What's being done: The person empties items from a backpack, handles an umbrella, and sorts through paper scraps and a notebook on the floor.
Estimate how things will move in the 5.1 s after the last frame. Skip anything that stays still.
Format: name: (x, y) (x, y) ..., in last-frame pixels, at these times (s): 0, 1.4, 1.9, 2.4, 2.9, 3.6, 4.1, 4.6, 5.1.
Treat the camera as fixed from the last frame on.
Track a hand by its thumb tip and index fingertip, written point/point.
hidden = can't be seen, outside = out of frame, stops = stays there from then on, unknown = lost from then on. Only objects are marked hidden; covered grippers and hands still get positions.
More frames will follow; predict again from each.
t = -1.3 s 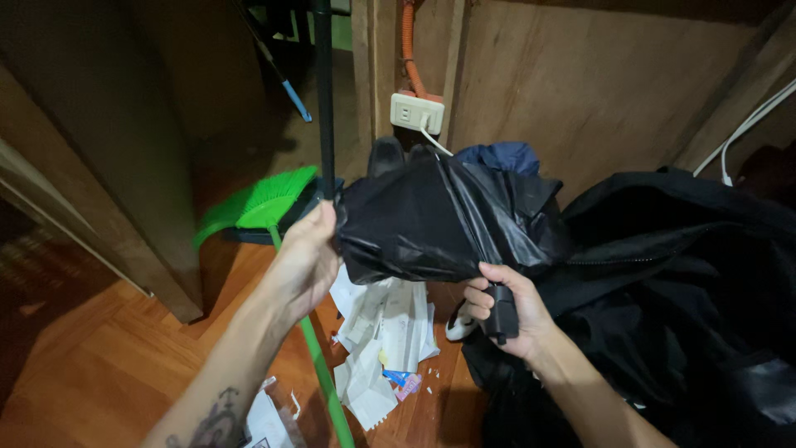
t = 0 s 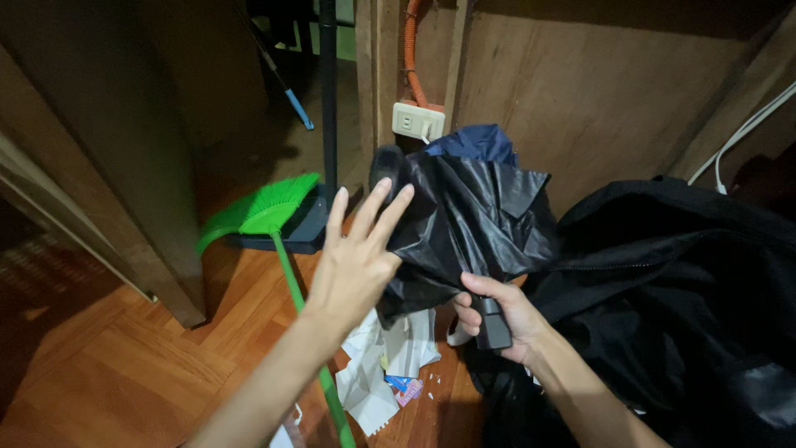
black and navy folding umbrella: (460, 224) (449, 227) (443, 224) (435, 234) (428, 243) (446, 218) (429, 229) (416, 254) (427, 248)
left hand: (386, 277)/(380, 272) (449, 278)/(435, 232) (358, 270)/(371, 237) (337, 243)/(312, 215) (337, 234)/(326, 248) (389, 303)/(382, 269) (359, 315)/(361, 310) (400, 251)/(385, 216) (382, 257)/(394, 263)
right hand: (467, 274)/(470, 301) (437, 309)/(439, 319) (430, 282)/(438, 286) (449, 278)/(457, 304) (473, 287)/(478, 307) (455, 277)/(462, 294) (437, 296)/(443, 281) (436, 326)/(463, 267) (445, 313)/(456, 280)

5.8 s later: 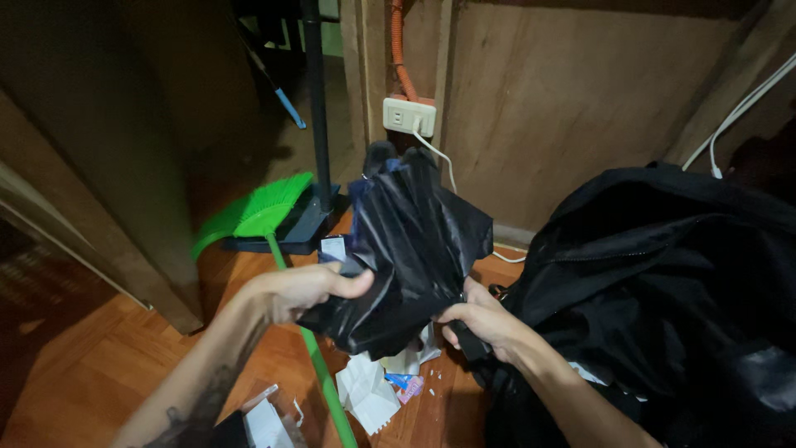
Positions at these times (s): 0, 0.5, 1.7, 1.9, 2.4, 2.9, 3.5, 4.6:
black and navy folding umbrella: (408, 255) (400, 262) (416, 247) (415, 250) (420, 257) (439, 234) (437, 228) (427, 246)
left hand: (374, 281)/(375, 292) (372, 280)/(389, 301) (385, 254)/(391, 255) (402, 308)/(403, 305) (404, 302)/(422, 295) (310, 265)/(309, 275) (405, 319)/(406, 250) (392, 291)/(387, 261)
right hand: (442, 315)/(441, 289) (439, 325)/(427, 297) (423, 321)/(446, 267) (430, 323)/(448, 264) (443, 323)/(450, 266) (453, 297)/(465, 261) (425, 299)/(439, 276) (449, 315)/(477, 271)

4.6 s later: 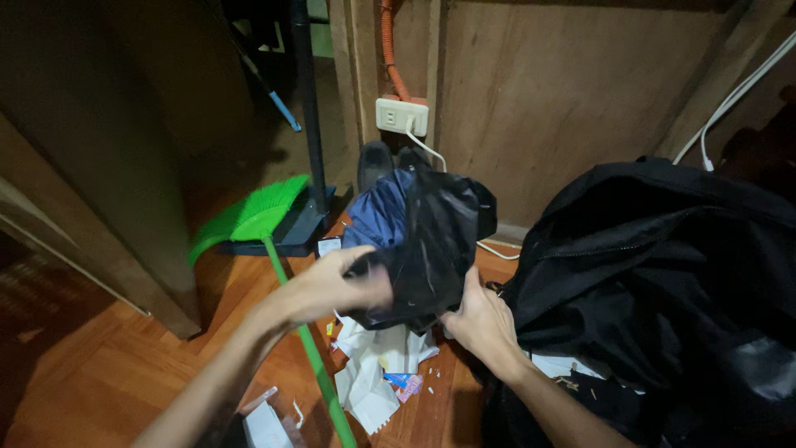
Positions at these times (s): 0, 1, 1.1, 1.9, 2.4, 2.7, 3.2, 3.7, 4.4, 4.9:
black and navy folding umbrella: (420, 246) (412, 238) (417, 239) (408, 237) (404, 249) (402, 258) (397, 252) (402, 262) (396, 276) (383, 260)
left hand: (386, 293)/(381, 263) (396, 268)/(405, 276) (394, 272)/(405, 278) (351, 268)/(324, 252) (376, 345)/(379, 339) (370, 352)/(359, 342) (420, 289)/(403, 269) (384, 333)/(391, 314) (362, 340)/(359, 339) (302, 313)/(308, 287)
right hand: (446, 315)/(473, 270) (436, 303)/(454, 253) (445, 304)/(459, 252) (433, 304)/(454, 261) (424, 319)/(442, 275) (420, 291)/(442, 268) (432, 316)/(473, 237) (467, 308)/(471, 242) (448, 318)/(462, 277) (427, 308)/(440, 264)

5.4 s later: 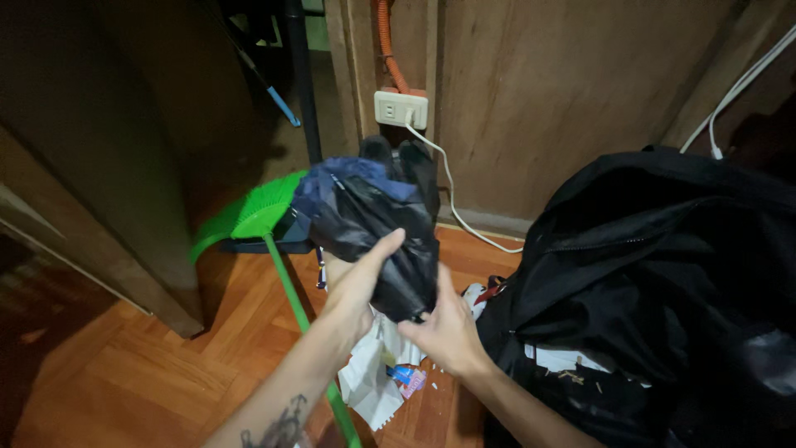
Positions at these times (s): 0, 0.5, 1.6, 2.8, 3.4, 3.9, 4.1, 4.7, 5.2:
black and navy folding umbrella: (376, 230) (356, 215) (331, 224) (364, 221) (371, 215) (382, 216) (386, 210) (405, 210) (423, 246)
left hand: (399, 237)/(353, 224) (364, 221)/(340, 203) (294, 224)/(307, 208) (393, 259)/(368, 233) (401, 247)/(371, 219) (407, 244)/(356, 218) (419, 241)/(373, 208) (430, 243)/(394, 222) (350, 224)/(291, 202)
right hand: (400, 320)/(428, 257) (405, 306)/(409, 282) (407, 304)/(389, 302) (388, 347)/(393, 330) (390, 330)/(400, 327) (399, 333)/(412, 331) (404, 326)/(409, 331) (440, 249)/(429, 328) (427, 321)/(446, 330)

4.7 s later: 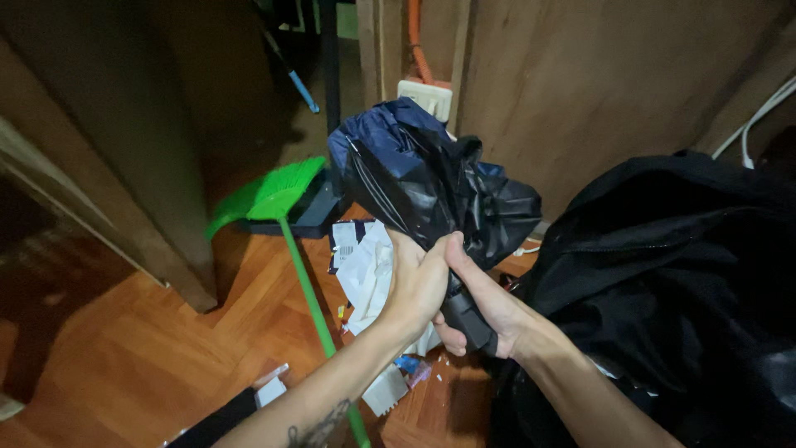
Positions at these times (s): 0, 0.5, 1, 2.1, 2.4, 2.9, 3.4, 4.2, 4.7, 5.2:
black and navy folding umbrella: (429, 197) (442, 235) (445, 237) (440, 253) (440, 248) (447, 231) (448, 196) (415, 231) (410, 219) (417, 235)
left hand: (454, 231)/(416, 209) (373, 208)/(315, 182) (392, 247)/(387, 253) (415, 286)/(431, 292) (422, 279)/(424, 281) (401, 262)/(403, 258) (357, 204)/(367, 213) (322, 265)/(324, 275) (421, 338)/(404, 323) (437, 291)/(434, 265)
right hand: (463, 239)/(447, 317) (443, 310)/(461, 321) (476, 259)/(460, 305) (488, 260)/(466, 314) (471, 270)/(467, 318) (462, 251)/(468, 297) (474, 223)/(496, 267) (464, 245)/(467, 269) (444, 254)/(450, 278) (428, 293)/(428, 268)

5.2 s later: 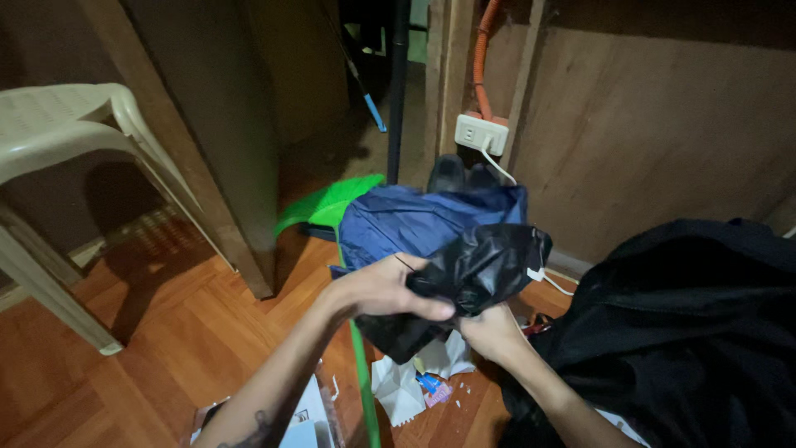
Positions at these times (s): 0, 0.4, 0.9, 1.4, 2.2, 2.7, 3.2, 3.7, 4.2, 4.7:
black and navy folding umbrella: (442, 261) (424, 275) (439, 259) (425, 252) (428, 241) (446, 242) (382, 361) (379, 351) (408, 302) (405, 321)
left hand: (446, 313)/(450, 290) (399, 245)/(401, 259) (337, 242)/(333, 251) (414, 313)/(412, 303) (336, 291)/(336, 299) (339, 287)/(338, 282) (393, 246)/(397, 240) (339, 328)/(350, 323) (376, 336)/(388, 327) (385, 284)/(398, 279)
right hand: (446, 316)/(451, 293) (458, 304)/(461, 327) (459, 293)/(465, 322) (437, 288)/(443, 310) (460, 274)/(464, 306) (474, 277)/(481, 307) (459, 410)/(469, 377) (461, 359)/(465, 297) (473, 301)/(470, 300) (444, 359)/(441, 366)

